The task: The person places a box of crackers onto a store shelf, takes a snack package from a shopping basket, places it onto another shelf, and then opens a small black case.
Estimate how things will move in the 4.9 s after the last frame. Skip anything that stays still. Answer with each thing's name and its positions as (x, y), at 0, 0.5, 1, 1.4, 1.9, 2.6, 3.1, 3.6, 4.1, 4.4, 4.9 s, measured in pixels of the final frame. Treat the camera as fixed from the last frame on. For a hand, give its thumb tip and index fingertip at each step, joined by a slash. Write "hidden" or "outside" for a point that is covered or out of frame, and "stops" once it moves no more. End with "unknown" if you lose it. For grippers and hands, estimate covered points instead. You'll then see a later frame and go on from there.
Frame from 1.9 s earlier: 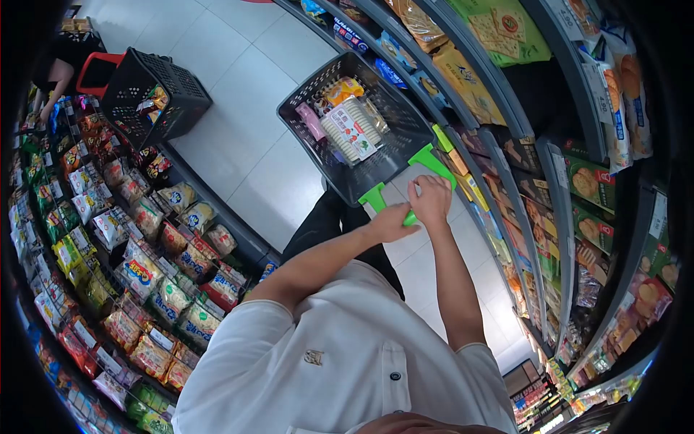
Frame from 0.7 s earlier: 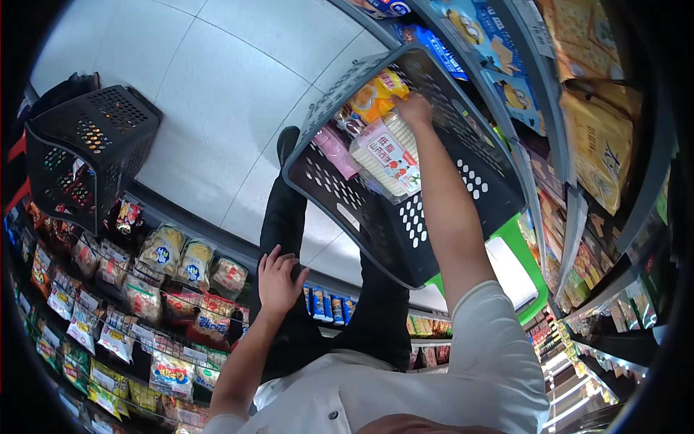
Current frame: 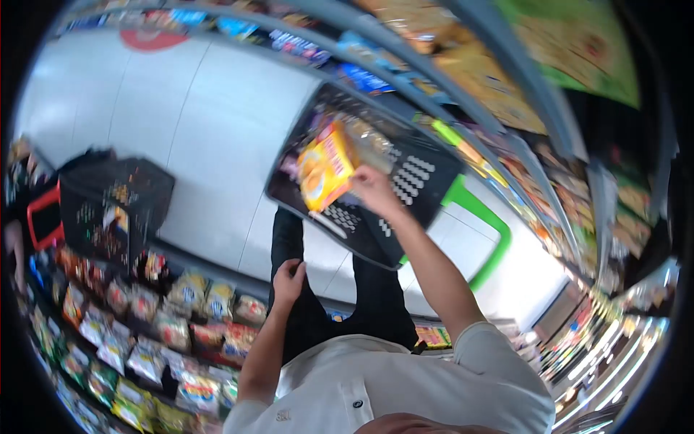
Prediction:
black shopping basket with green handle: (367, 174) (367, 174) (367, 174) (367, 174) (367, 174) (384, 194) (433, 215) (467, 220) (490, 244) (503, 259) (514, 272)
yellow cake snack package: (326, 166) (466, 334) (540, 328) (556, 360) (557, 381) (535, 374) (551, 362) (576, 346) (572, 348) (568, 352) (572, 344)
left hand: (303, 265)/(298, 262) (396, 280)/(412, 262) (501, 312)/(490, 280) (526, 353)/(526, 328) (527, 340)/(533, 321) (471, 260)/(464, 252) (498, 271)/(495, 261) (515, 265)/(512, 260) (525, 285)/(520, 280) (531, 293)/(526, 290) (542, 293)/(537, 290)
right hand: (349, 180)/(350, 181) (512, 325)/(509, 321) (544, 356)/(546, 318) (540, 353)/(542, 331) (537, 369)/(541, 349) (521, 370)/(523, 355) (538, 359)/(538, 346) (564, 344)/(564, 331) (560, 342)/(562, 333) (558, 346)/(559, 337) (562, 339)/(562, 330)

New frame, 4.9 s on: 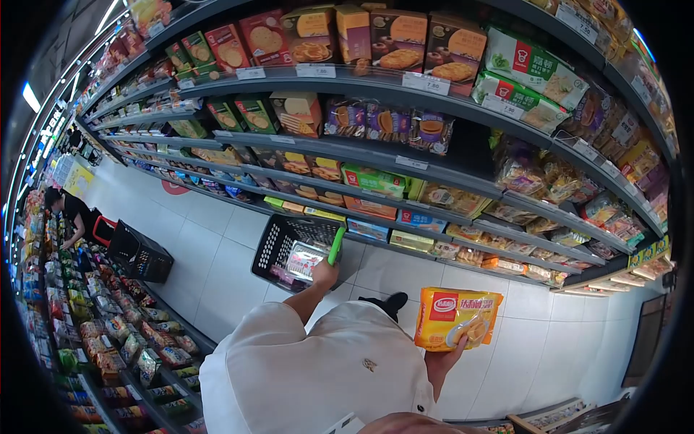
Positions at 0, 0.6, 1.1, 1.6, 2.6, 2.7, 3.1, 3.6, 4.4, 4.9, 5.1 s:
black shopping basket with green handle: (297, 254) (314, 251) (339, 249) (369, 258) (391, 258) stops
yellow cake snack package: (458, 319) (496, 266) (510, 254) (542, 259) (550, 279) (551, 282) (551, 283) (550, 282) (568, 302) (601, 280) (600, 274)
left hand: (336, 262)/(330, 263) (354, 252)/(347, 254) (376, 254)/(368, 257) (401, 258)/(390, 259) unknown
right hand: (468, 336)/(460, 321) (510, 277)/(500, 268) (525, 264)/(515, 255) (554, 270)/(546, 263) (558, 290)/(550, 282) (558, 294)/(551, 286) (560, 295)/(552, 287) (559, 294)/(550, 286) (575, 312)/(567, 306) (602, 295)/(593, 291) (603, 289)/(595, 286)

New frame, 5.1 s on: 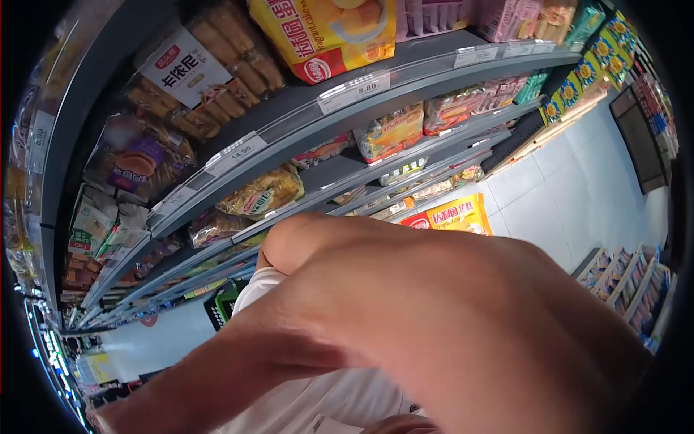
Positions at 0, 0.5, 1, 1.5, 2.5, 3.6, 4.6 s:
yellow cake snack package: (450, 221) (480, 223) (476, 212) (400, 269) (364, 322) (361, 320) (374, 245)
right hand: (462, 248)/(453, 238) (491, 212)/(472, 210) (497, 213)/(474, 203) (454, 237)/(443, 218) (466, 115)/(473, 92) (427, 136)/(428, 112) (427, 267)/(411, 242)

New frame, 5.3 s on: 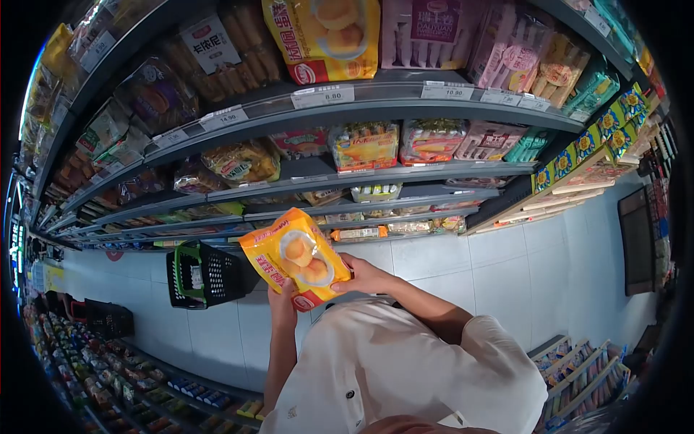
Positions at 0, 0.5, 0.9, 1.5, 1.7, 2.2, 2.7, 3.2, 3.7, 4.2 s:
yellow cake snack package: (296, 258) (299, 253) (313, 47) (312, 36) (318, 37) stops
left hand: (289, 279)/(284, 269) (296, 277)/(287, 264) (270, 103)/(252, 71) (298, 62)/(281, 57) (300, 66)/(282, 60) (278, 24)/(270, 25) (257, 2)/outside outside (249, 1)/outside (236, 1)/(242, 4)
right hand: (334, 287)/(328, 258) (328, 272)/(327, 237) (340, 112)/(353, 52) (356, 65)/(376, 29) (358, 77)/(373, 42) (331, 31)/outside outside outside outside outside

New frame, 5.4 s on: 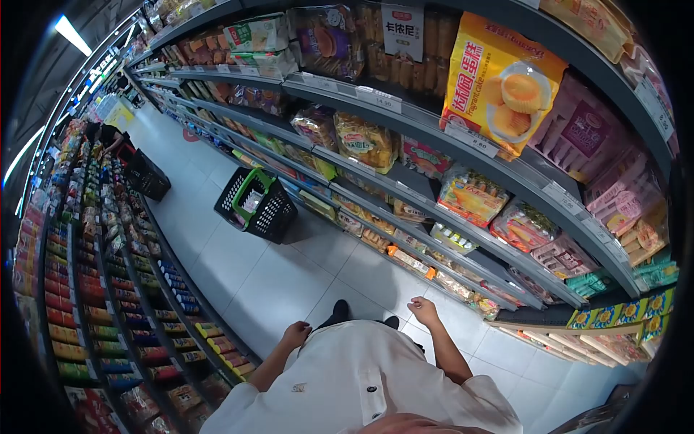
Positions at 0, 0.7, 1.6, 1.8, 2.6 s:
left hand: (312, 328)/(308, 326) (300, 334)/(302, 328) (264, 294)/(268, 281) (251, 296)/(254, 285) (202, 167)/(216, 165)
right hand: (407, 306)/(412, 301) (402, 317)/(406, 316) (337, 294)/(345, 291) (342, 285)/(349, 281) (216, 158)/(217, 148)

